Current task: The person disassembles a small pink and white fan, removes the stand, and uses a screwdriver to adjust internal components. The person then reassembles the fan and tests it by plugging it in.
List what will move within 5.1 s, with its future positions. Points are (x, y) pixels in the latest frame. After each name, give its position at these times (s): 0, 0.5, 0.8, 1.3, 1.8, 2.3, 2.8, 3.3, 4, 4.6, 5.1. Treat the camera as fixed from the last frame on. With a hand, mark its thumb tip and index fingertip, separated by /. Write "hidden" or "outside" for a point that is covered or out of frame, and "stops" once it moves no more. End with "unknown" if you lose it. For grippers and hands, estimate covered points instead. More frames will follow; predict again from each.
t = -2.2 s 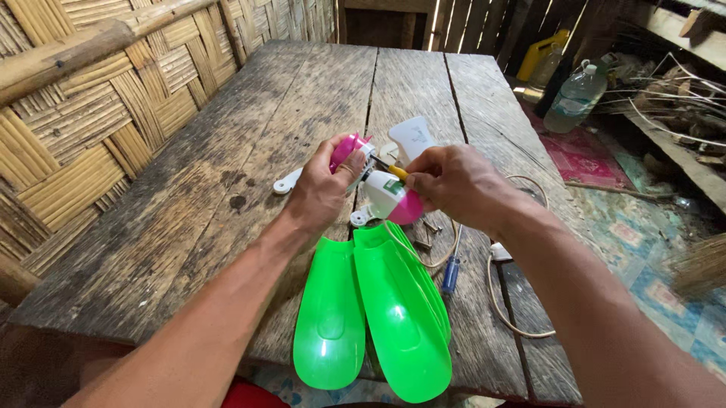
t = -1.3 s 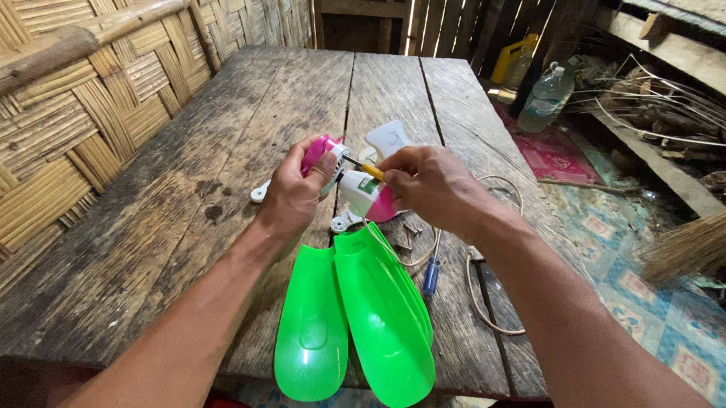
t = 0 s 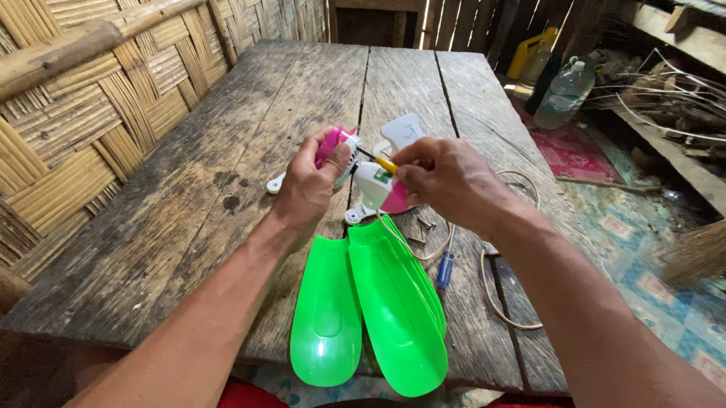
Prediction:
yellow-handled screwdriver: (385, 164) (388, 164) (390, 165) (389, 167) (389, 169) (390, 165) (390, 152) (388, 151) (387, 151) (393, 147) (439, 188)
left hand: (345, 145)/(343, 133) (350, 148)/(349, 137) (352, 148)/(351, 135) (350, 146)/(347, 135) (350, 150)/(347, 136) (348, 147)/(348, 134) (351, 129)/(348, 113) (351, 131)/(348, 117) (347, 135)/(346, 122) (346, 139)/(351, 128) (320, 133)/(341, 129)
right hand: (399, 172)/(393, 167) (401, 173)/(397, 173) (397, 179)/(398, 169) (404, 177)/(399, 173) (402, 182)/(394, 172) (401, 175)/(393, 166) (406, 161)/(398, 155) (398, 163)/(400, 157) (400, 161)/(399, 156) (400, 157)/(399, 151) (446, 190)/(442, 193)

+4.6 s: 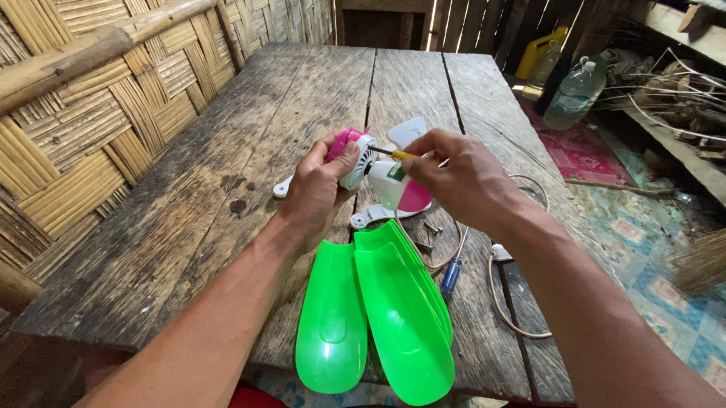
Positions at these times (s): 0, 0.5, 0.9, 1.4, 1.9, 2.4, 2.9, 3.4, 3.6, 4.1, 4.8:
pink and white fan motor head: (377, 172) (367, 168) (354, 163) (368, 171) (436, 161) (369, 157) (340, 179) (348, 189) (350, 190) (354, 186) (359, 182)
yellow-handled screwdriver: (400, 155) (448, 195) (461, 205) (445, 226) (445, 226) (445, 226) (445, 226) (445, 226) (445, 226) (445, 226) hidden
left hand: (353, 145)/(358, 134) (328, 139)/(348, 135) (314, 136)/(336, 138) (334, 141)/(349, 132) (443, 186)/(433, 122) (368, 122)/(347, 115) (298, 152)/(320, 161) (308, 158)/(328, 165) (312, 160)/(329, 165) (318, 159)/(345, 164) (321, 153)/(345, 156)
right hand: (408, 163)/(407, 157) (455, 196)/(451, 199) (463, 211)/(468, 209) (458, 149)/(438, 162) (443, 140)/(421, 129) (457, 169)/(433, 179) (429, 183)/(419, 188) (433, 191)/(422, 189) (439, 191)/(426, 190) (432, 170)/(418, 180) (375, 175)/(373, 194)

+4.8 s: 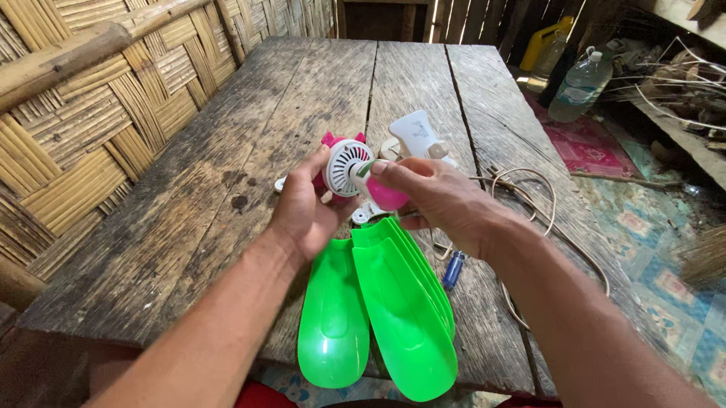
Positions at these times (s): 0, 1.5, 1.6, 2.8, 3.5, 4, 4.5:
yellow-handled screwdriver: hidden (407, 172) (398, 177) (385, 185) (387, 184) (386, 174) (381, 174)
left hand: (324, 145)/(348, 148) (330, 137)/(346, 142) (331, 137)/(348, 141) (344, 145)/(356, 145) (350, 146)/(356, 143) (340, 138)/(353, 139) (332, 144)/(350, 146)
right hand: (378, 166)/(376, 186) (413, 171)/(408, 191) (405, 175)/(401, 193) (384, 186)/(381, 201) (390, 193)/(392, 200) (394, 183)/(391, 188) (390, 183)/(388, 178)

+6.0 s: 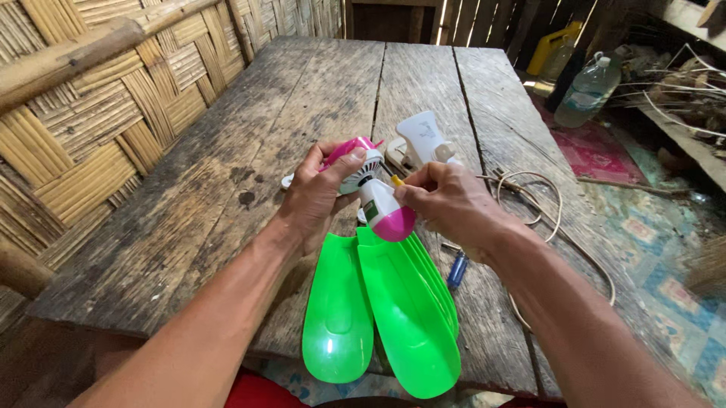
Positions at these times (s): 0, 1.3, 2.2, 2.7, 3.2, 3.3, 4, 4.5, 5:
left hand: (359, 152)/(352, 149) (355, 149)/(352, 145) (378, 168)/(358, 163) (377, 172)/(356, 168) (373, 167)/(350, 158) (374, 163)/(354, 157) (353, 159)/(353, 163) (349, 162)/(349, 162) (353, 156)/(352, 155)

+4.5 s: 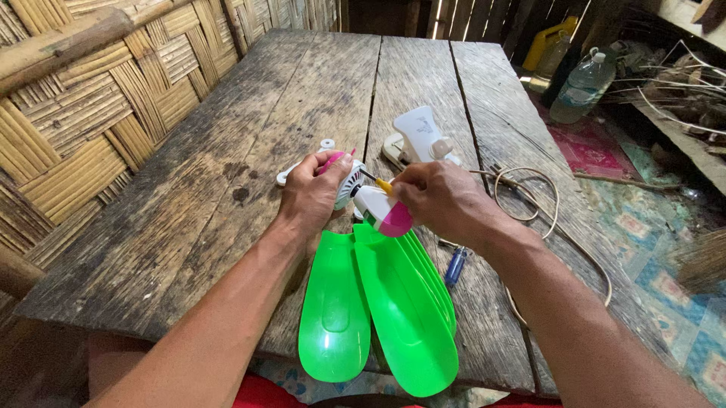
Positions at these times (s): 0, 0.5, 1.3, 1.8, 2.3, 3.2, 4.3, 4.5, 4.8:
yellow-handled screwdriver: (383, 185) (385, 185) (395, 182) (397, 184) (396, 184) (394, 186) (427, 160) (432, 155) (416, 160)
left hand: (346, 159)/(346, 159) (349, 153)/(349, 152) (356, 150)/(358, 152) (358, 152)/(358, 151) (355, 152)/(359, 150) (357, 154)/(359, 155) (346, 146)/(360, 161) (337, 142)/(358, 158) (332, 139)/(358, 154)
right hand: (394, 189)/(397, 191) (395, 191)/(397, 192) (401, 190)/(406, 188) (400, 190)/(403, 187) (401, 197)/(400, 186) (398, 194)/(401, 190) (436, 163)/(425, 164) (440, 155)/(426, 160) (427, 164)/(417, 169)

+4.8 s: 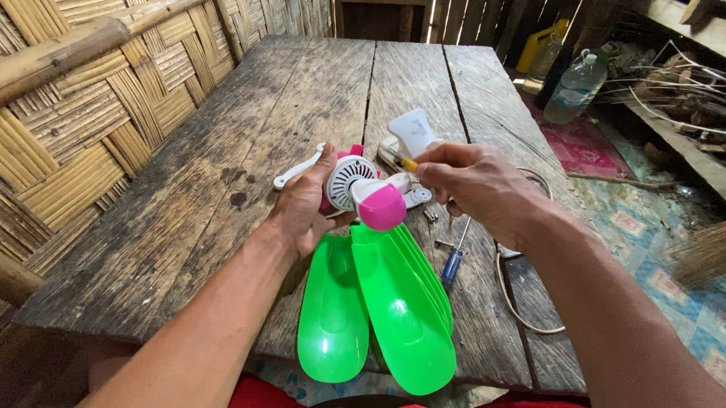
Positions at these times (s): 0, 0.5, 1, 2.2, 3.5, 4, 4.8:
yellow-handled screwdriver: (410, 164) (431, 162) (400, 175) (391, 178) (393, 183) (448, 164) hidden
left hand: (327, 144)/(353, 159) (330, 146)/(352, 157) (343, 148)/(357, 165) (350, 143)/(351, 156) (353, 146)/(355, 159) (334, 149)/(345, 162) (349, 145)/(355, 151)
right hand: (420, 168)/(411, 173) (436, 164)/(432, 167) (409, 179)/(408, 179) (401, 183)/(400, 187) (394, 192)/(395, 188) (448, 178)/(449, 188) (454, 137)/(431, 150)

